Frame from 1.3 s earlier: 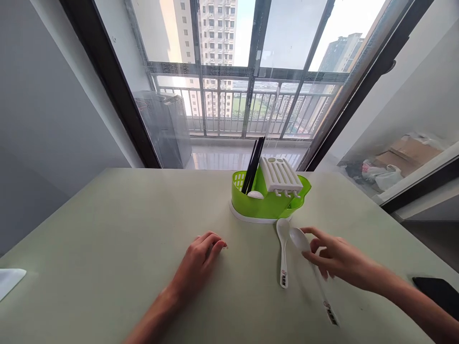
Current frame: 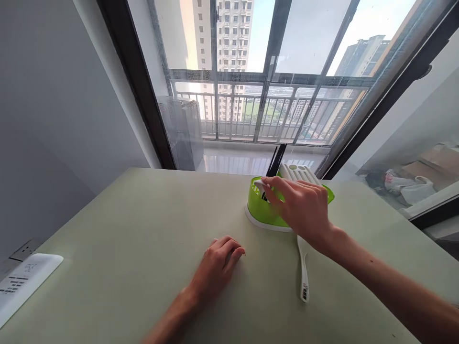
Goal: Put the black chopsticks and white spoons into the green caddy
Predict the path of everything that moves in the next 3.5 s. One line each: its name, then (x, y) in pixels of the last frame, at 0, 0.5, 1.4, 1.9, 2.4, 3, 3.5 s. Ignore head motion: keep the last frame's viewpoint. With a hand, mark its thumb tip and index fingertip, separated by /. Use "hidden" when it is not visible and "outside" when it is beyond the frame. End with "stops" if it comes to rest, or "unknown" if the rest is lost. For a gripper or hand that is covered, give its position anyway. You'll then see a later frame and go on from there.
white plastic spoon: (303, 267) (303, 267) (303, 267) (303, 260) (311, 311) (262, 146) (269, 170)
left hand: (242, 248)/(245, 258) (242, 248)/(246, 257) (247, 247)/(245, 255) (247, 246)/(245, 254) (314, 276)/(299, 291) (263, 148)/(251, 152) (268, 172)/(266, 173)
right hand: (267, 185)/(266, 187) (268, 195)/(262, 195) (348, 217)/(343, 216) (302, 232)/(302, 237) (306, 260)/(306, 267) (310, 246)/(298, 246) (309, 242)/(302, 246)

